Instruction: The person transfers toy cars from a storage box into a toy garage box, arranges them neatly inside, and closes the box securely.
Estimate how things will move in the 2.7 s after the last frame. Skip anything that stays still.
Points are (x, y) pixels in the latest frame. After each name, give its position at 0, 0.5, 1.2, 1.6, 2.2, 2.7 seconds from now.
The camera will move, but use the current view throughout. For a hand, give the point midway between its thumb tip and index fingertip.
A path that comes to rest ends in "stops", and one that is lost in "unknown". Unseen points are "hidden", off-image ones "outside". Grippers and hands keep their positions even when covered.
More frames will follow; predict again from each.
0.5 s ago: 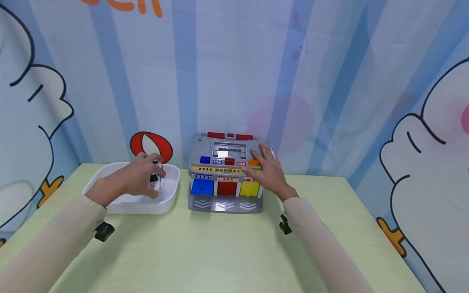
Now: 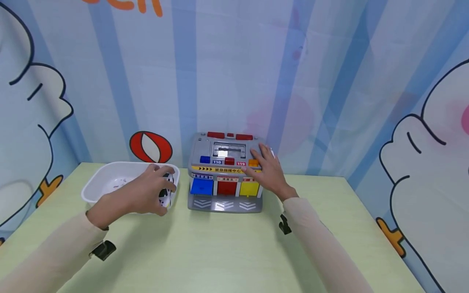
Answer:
white toy police car: (166, 194) (173, 206) (189, 222) (196, 221) (202, 213) (201, 210)
left hand: (178, 198) (185, 213) (196, 228) (203, 226) (211, 216) (211, 210)

